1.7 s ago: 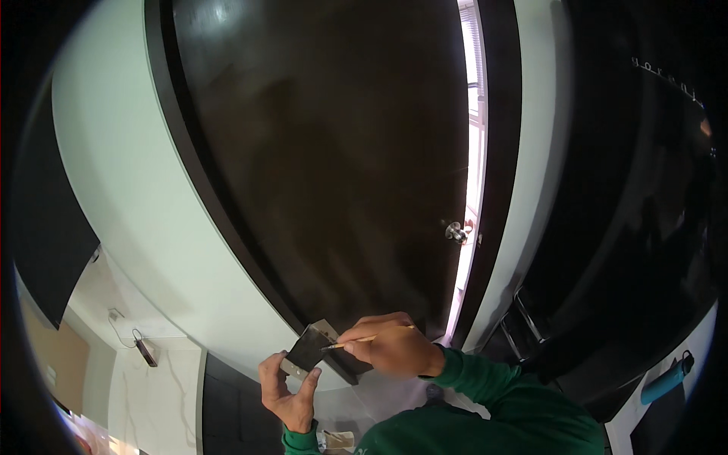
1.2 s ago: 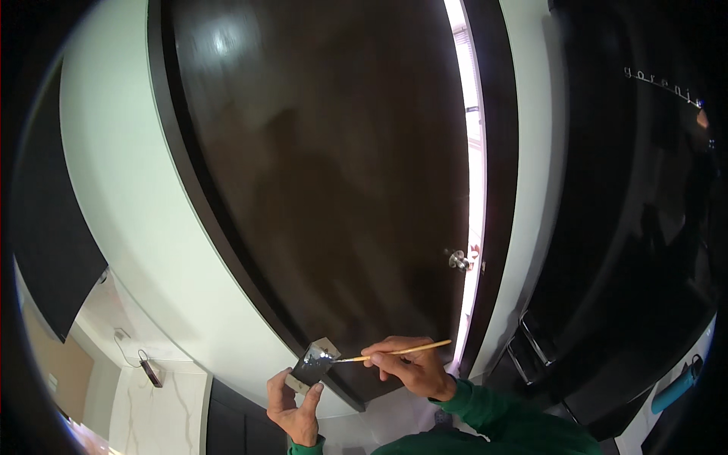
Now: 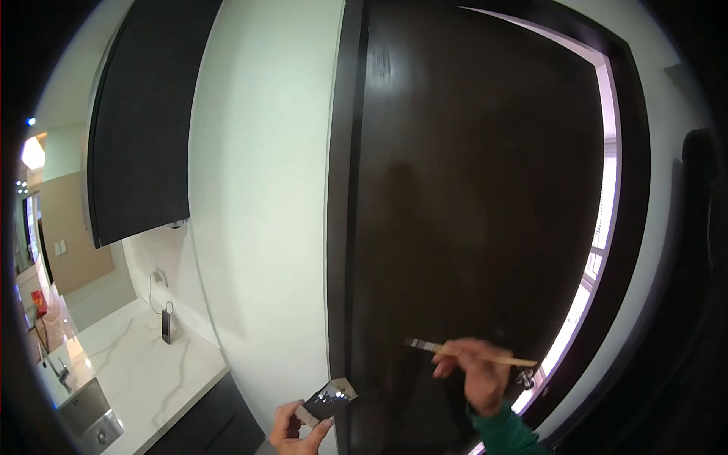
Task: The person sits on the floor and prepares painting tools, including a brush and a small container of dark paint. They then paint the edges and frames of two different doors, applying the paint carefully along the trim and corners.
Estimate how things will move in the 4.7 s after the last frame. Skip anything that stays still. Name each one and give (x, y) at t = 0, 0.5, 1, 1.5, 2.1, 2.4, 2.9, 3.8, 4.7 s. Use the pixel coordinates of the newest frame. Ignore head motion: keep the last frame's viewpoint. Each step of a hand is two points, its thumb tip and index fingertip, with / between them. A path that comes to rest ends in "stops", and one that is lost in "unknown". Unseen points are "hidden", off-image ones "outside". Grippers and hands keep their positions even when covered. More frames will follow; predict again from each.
thin wooden paintbrush: (471, 354) (419, 26) outside (384, 4) (381, 6) (380, 7) (378, 10) (374, 11) (372, 12)
left hand: (326, 422)/(302, 402) (302, 422)/(277, 408) (254, 389)/(234, 373) (248, 382)/(229, 366) (243, 376)/(230, 364) stops
right hand: (465, 354)/(447, 344) (401, 24)/(392, 22) outside/(366, 1) (368, 3)/(366, 4) (365, 8)/(363, 8) (363, 9)/(363, 9) (362, 11)/(362, 11) (359, 12)/(360, 13) (356, 13)/(357, 13)

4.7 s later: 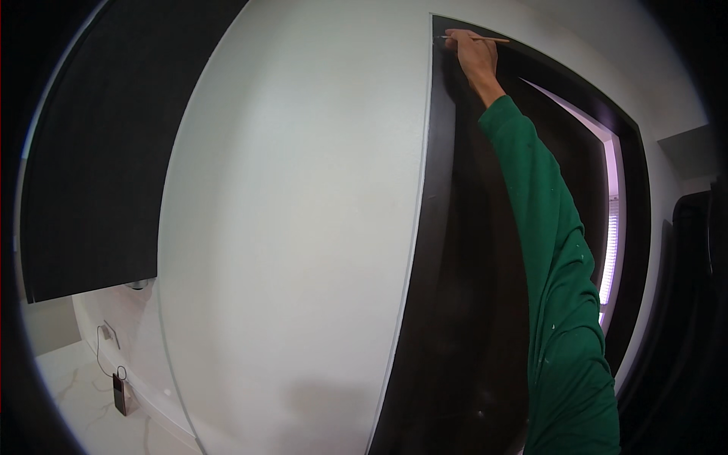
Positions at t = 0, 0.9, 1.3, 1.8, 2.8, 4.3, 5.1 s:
thin wooden paintbrush: (472, 39) (471, 37) (474, 40) (474, 43) (470, 43) (503, 438) outside
right hand: (455, 32)/(449, 33) (453, 31)/(447, 32) (457, 33)/(449, 33) (456, 37)/(448, 38) (453, 36)/(445, 38) (493, 432)/(484, 427) outside

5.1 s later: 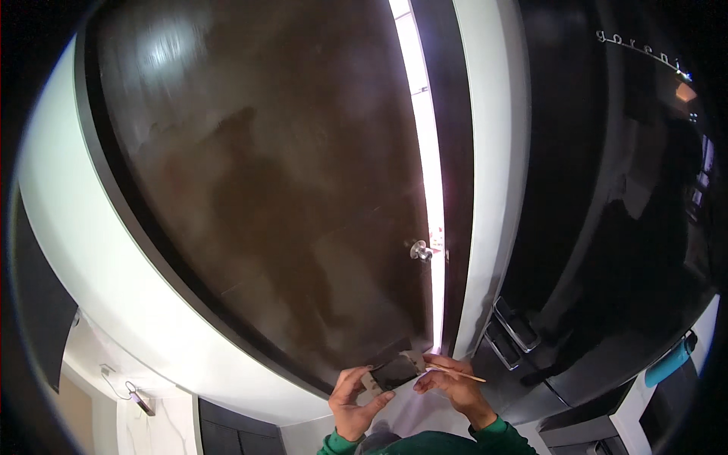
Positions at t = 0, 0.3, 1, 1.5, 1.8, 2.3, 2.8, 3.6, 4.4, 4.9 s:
thin wooden paintbrush: (448, 371) (459, 372) (457, 369) (496, 355) (498, 347) (448, 306) (361, 324) (316, 249) (386, 168) (398, 156)
small cardboard paint container: (394, 373) (424, 382) (429, 382) (474, 364) (477, 353) (431, 321) (337, 345) (294, 266) (375, 173) (390, 161)
dark brown door with silver knob: (290, 188) (290, 188) (290, 188) (290, 188) (297, 229) (277, 219) (231, 244) (221, 223) (266, 193) (306, 178)
left hand: (391, 395)/(371, 370) (418, 403)/(402, 373) (422, 406)/(406, 372) (419, 321)/(410, 304) (441, 280)/(436, 255) (434, 277)/(439, 257) (390, 272)/(399, 253) (336, 229)/(336, 218) (357, 234)/(354, 222) (360, 245)/(353, 236)
right hand: (432, 375)/(422, 357) (444, 395)/(438, 360) (443, 394)/(438, 359) (486, 377)/(482, 344) (490, 360)/(492, 334) (435, 323)/(451, 304) (338, 370)/(359, 317) (287, 266)/(314, 256) (377, 169)/(384, 164) (396, 158)/(394, 156)

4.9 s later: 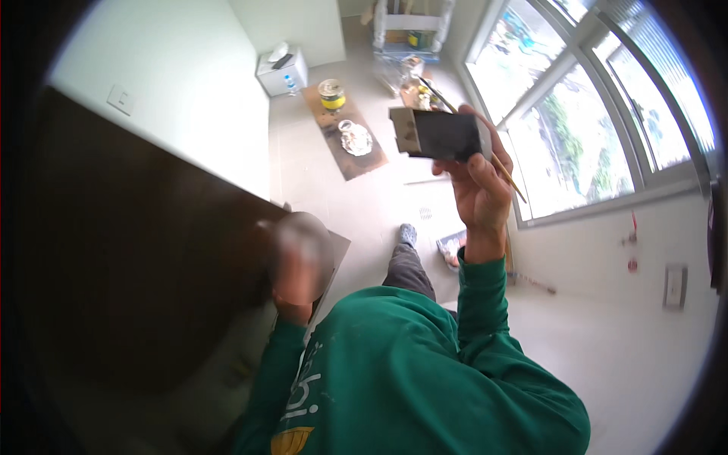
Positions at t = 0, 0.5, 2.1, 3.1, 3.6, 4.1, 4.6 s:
thin wooden paintbrush: (475, 136) (387, 24) (219, 59) (228, 65) (201, 71) (139, 120) (114, 155)
small cardboard paint container: (441, 134) (372, 37) (220, 75) (228, 76) (197, 86) (140, 128) (115, 173)
dark brown door with silver knob: (142, 284) (180, 361) outside outside outside stops
left hand: (309, 262)/(296, 249) (327, 263)/(301, 268) (368, 315)/(369, 325) (235, 238)/(221, 299) (219, 77)/(173, 100) (151, 126)/(123, 141) (127, 174)/(109, 193)
right hand: (471, 157)/(459, 108) (399, 27)/(374, 24) (224, 51)/(208, 72) (236, 65)/(225, 76) (204, 66)/(188, 89) (146, 111)/(140, 127) (120, 145)/(111, 167)

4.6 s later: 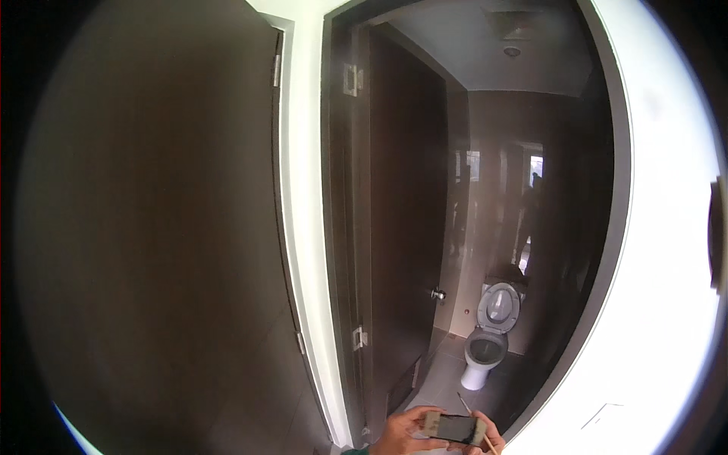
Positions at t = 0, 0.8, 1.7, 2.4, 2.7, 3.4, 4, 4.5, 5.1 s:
thin wooden paintbrush: (480, 429) (485, 416) (472, 360) (512, 376) (511, 371) (461, 381) (445, 377) (410, 344) (369, 149)
small cardboard paint container: (455, 428) (349, 356) (338, 349) (409, 364) (409, 355) (404, 370) (394, 366) (347, 334) (315, 340)
left hand: (440, 445)/(439, 412) (342, 373)/(335, 346) (329, 364)/(331, 341) (400, 379)/(402, 352) (403, 373)/(403, 340) (397, 388)/(394, 352) (388, 384)/(385, 351) (344, 350)/(339, 325) (314, 352)/(305, 333)
right hand: (473, 449)/(478, 415) (482, 414)/(469, 409) (463, 364)/(458, 352) (504, 375)/(497, 367) (511, 370)/(501, 363) (441, 383)/(436, 377) (427, 377)/(421, 372) (403, 342)/(400, 337) (353, 149)/(350, 145)

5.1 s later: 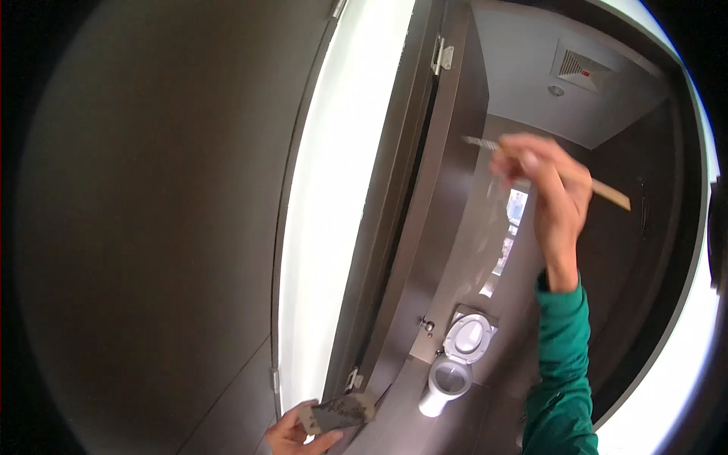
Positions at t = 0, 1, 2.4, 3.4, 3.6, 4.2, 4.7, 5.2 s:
thin wooden paintbrush: (548, 169) (451, 6) (442, 5) stops
small cardboard paint container: (338, 414) (321, 387) (317, 386) stops
left hand: (340, 432)/(320, 401) (302, 412)/(291, 391) stops
right hand: (524, 157)/(502, 145) (430, 13)/(430, 21) (422, 15)/(425, 22) stops

